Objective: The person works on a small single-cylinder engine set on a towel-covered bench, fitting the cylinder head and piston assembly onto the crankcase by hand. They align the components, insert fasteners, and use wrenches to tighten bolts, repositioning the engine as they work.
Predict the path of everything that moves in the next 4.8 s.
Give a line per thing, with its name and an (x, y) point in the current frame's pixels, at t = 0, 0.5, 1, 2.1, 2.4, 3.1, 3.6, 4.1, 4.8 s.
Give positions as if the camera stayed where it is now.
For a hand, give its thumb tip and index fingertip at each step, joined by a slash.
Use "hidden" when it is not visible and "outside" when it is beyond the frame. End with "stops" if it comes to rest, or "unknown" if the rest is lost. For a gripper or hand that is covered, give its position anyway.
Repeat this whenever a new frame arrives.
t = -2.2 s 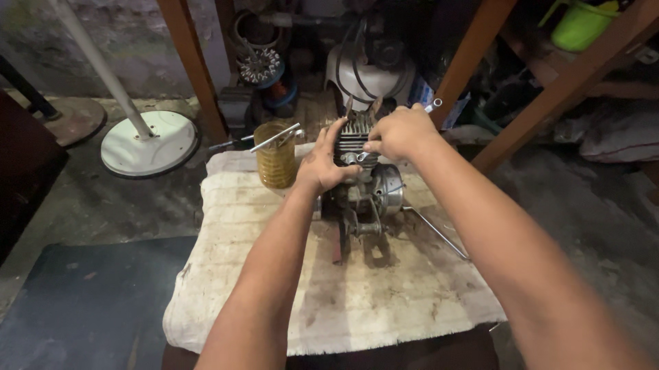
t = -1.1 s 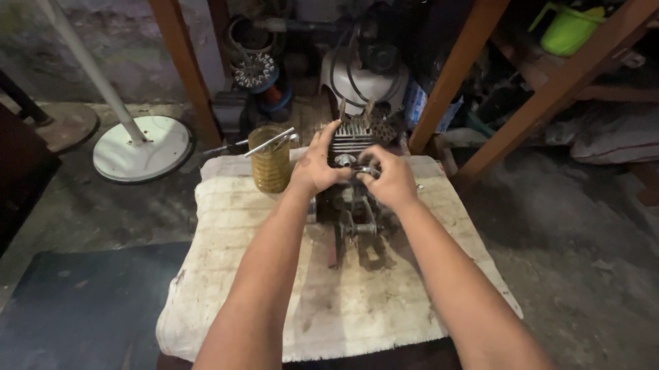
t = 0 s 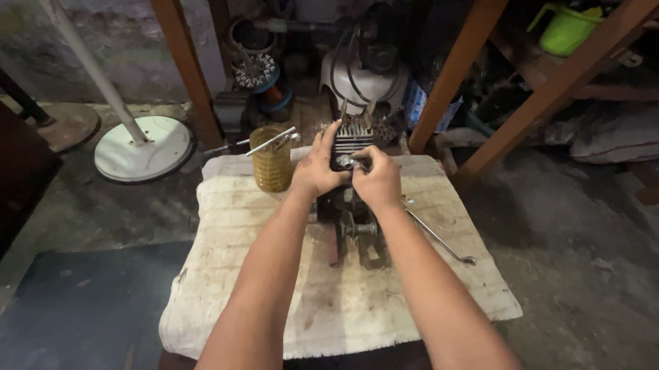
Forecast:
left hand: (350, 177)/(336, 119) (334, 161)/(334, 119) (350, 161)/(334, 121) (355, 167)/(337, 123) (356, 173)/(337, 125) (348, 160)/(336, 125) (348, 159)/(337, 124) (351, 175)/(337, 124) (355, 173)/(336, 123)

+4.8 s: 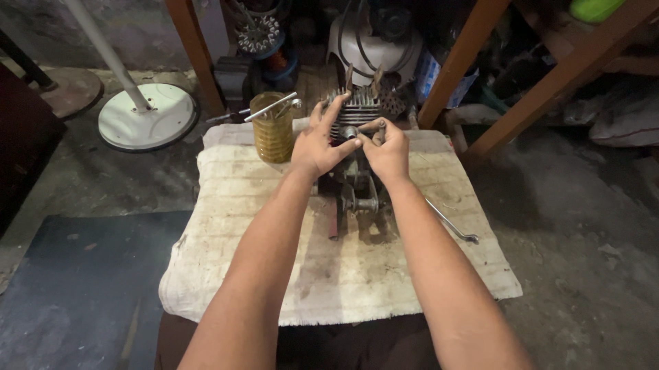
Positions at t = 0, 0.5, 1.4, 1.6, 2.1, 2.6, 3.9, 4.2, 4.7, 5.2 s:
left hand: (360, 146)/(342, 93) (360, 146)/(343, 93) (358, 145)/(341, 94) (359, 145)/(343, 93) (360, 148)/(342, 93) (341, 122)/(327, 106) (340, 134)/(341, 125) (340, 131)/(342, 124) (337, 133)/(338, 123) (341, 133)/(325, 110)

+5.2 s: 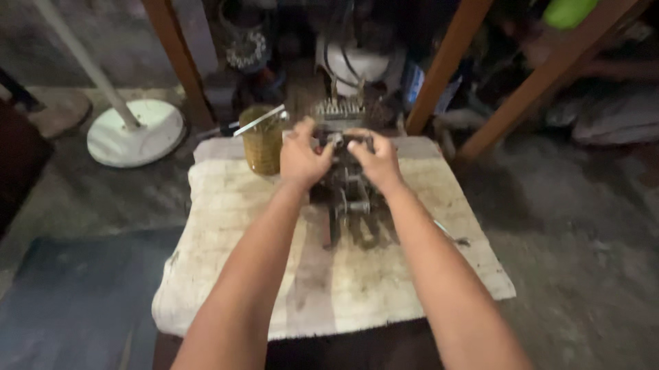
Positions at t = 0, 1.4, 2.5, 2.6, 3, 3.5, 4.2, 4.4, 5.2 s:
chrome ring wrench: hidden (373, 175) (384, 179) (403, 160) (400, 139) (399, 153) (377, 165) (374, 191) (392, 172)
left hand: (330, 143)/(314, 122) (321, 164)/(317, 144) (346, 165)/(332, 109) (354, 166)/(331, 110) (359, 174)/(332, 111) (350, 161)/(332, 111) (347, 151)/(331, 111) (343, 143)/(331, 111) (340, 149)/(327, 117)
right hand: (351, 145)/(346, 136) (343, 133)/(344, 146) (367, 145)/(363, 154) (370, 146)/(371, 149) (355, 148)/(358, 143) (356, 149)/(358, 147) (354, 148)/(355, 160) (353, 149)/(349, 163) (365, 160)/(366, 161)

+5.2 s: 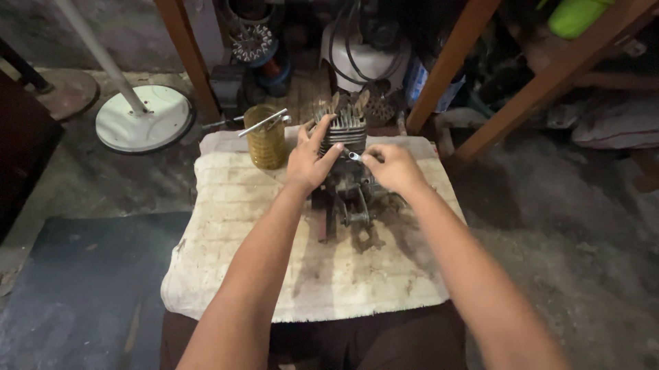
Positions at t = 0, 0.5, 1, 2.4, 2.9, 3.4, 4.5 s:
chrome ring wrench: (389, 171) (393, 144) (391, 147) (426, 170) (433, 211) (434, 211) (435, 221)
right hand: (364, 158)/(365, 158) (355, 148)/(359, 145) (353, 148)/(358, 145) (418, 159)/(423, 156) (411, 190)/(415, 188) (415, 192)/(416, 185) (412, 310)/(402, 292)

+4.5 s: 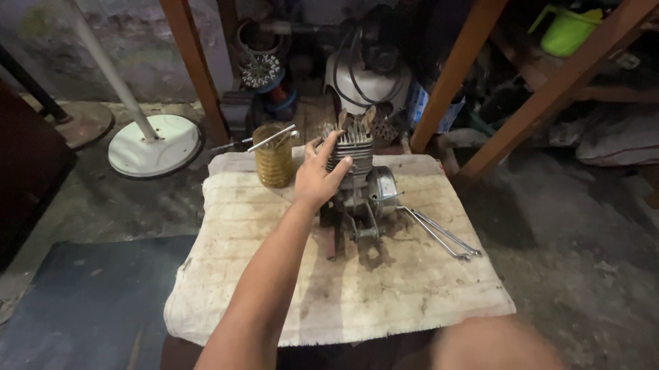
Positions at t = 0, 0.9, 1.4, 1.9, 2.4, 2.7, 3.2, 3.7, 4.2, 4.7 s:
chrome ring wrench: (447, 232) (434, 182) (403, 166) (404, 167) (394, 142) (396, 145) (397, 153) (393, 166) (389, 182) (389, 188)
left hand: (349, 161)/(339, 131) (349, 159)/(337, 130) (348, 158)/(338, 129) (350, 161)/(339, 131) (349, 160)/(337, 130) (353, 159)/(334, 128) (356, 182)/(334, 127) (355, 175)/(334, 124) (357, 174)/(335, 125) (361, 182)/(337, 131)
right hand: (428, 327)/(416, 307) (418, 180)/(422, 173) (368, 168)/(376, 165) (371, 167)/(379, 163) (365, 160)/(372, 154) (364, 158)/(370, 151) (364, 159)/(371, 155) (365, 163)/(372, 164) (363, 168)/(369, 178) (367, 175)/(366, 178)

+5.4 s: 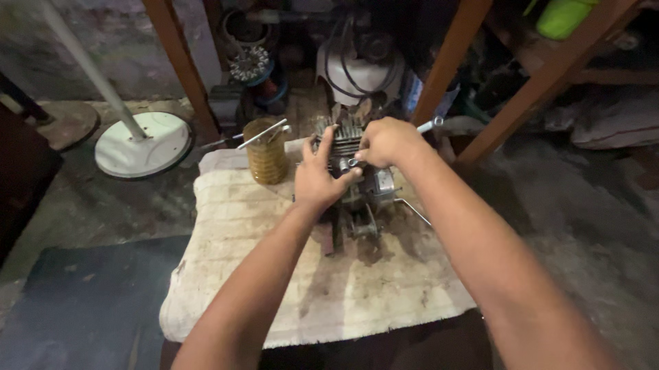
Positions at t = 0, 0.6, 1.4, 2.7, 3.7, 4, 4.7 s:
chrome ring wrench: (396, 141) (401, 166) (370, 186) (421, 183) (432, 170) (400, 153) (398, 144)
left hand: (361, 174)/(330, 124) (348, 178)/(333, 127) (342, 173)/(330, 122) (361, 172)/(333, 124) (353, 178)/(332, 124) (352, 179)/(333, 124) (351, 155)/(326, 121)
right hand: (359, 159)/(362, 152) (361, 165)/(365, 170) (355, 164)/(353, 179) (399, 169)/(401, 168) (400, 159)/(403, 156) (358, 163)/(364, 158) (356, 156)/(370, 149)

